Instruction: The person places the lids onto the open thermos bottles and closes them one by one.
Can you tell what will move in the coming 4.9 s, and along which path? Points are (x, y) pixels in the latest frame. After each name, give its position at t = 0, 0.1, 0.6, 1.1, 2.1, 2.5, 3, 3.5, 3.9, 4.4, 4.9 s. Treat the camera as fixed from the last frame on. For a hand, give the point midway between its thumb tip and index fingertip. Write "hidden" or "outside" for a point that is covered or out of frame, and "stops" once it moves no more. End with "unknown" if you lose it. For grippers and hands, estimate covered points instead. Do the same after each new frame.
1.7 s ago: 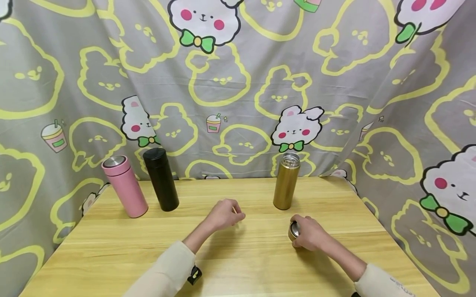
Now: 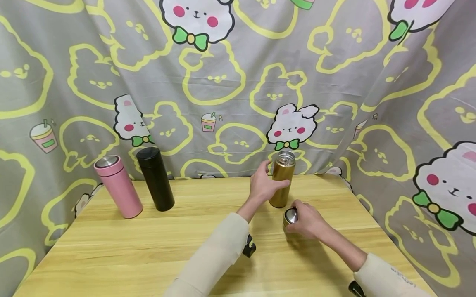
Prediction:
gold thermos bottle: (282, 179) (282, 179) (282, 179) (274, 183) (240, 209) stops
gold thermos lid with steel top: (291, 219) (291, 220) (291, 221) (286, 220) (281, 220) (281, 219) (279, 203) (269, 177) (258, 165) (245, 171) (240, 176)
left hand: (280, 171) (283, 171) (284, 175) (278, 180) (244, 207) stops
right hand: (291, 222) (291, 222) (290, 223) (287, 223) (281, 222) (280, 221) (277, 203) (267, 178) (255, 165) (241, 171) (235, 178)

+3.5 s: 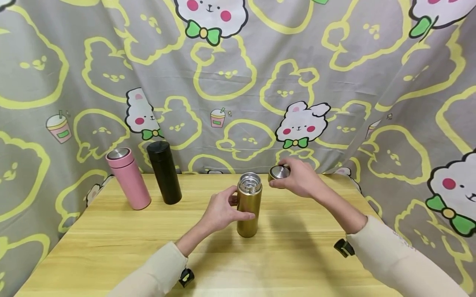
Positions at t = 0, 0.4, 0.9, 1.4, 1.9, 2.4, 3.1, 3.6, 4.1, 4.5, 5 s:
gold thermos lid with steel top: (279, 175) (268, 162) (255, 168) (250, 173) (249, 179) stops
right hand: (276, 176) (264, 163) (250, 168) (244, 174) (243, 180) (244, 181) (245, 177) (248, 183) (247, 182) (248, 183) (247, 179)

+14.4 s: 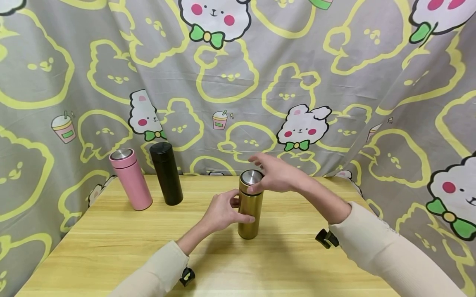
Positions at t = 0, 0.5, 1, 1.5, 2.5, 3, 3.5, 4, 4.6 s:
right hand: (249, 176) (251, 182) (250, 184) (249, 177) (250, 185) (251, 185) (251, 180) (251, 181) (250, 186)

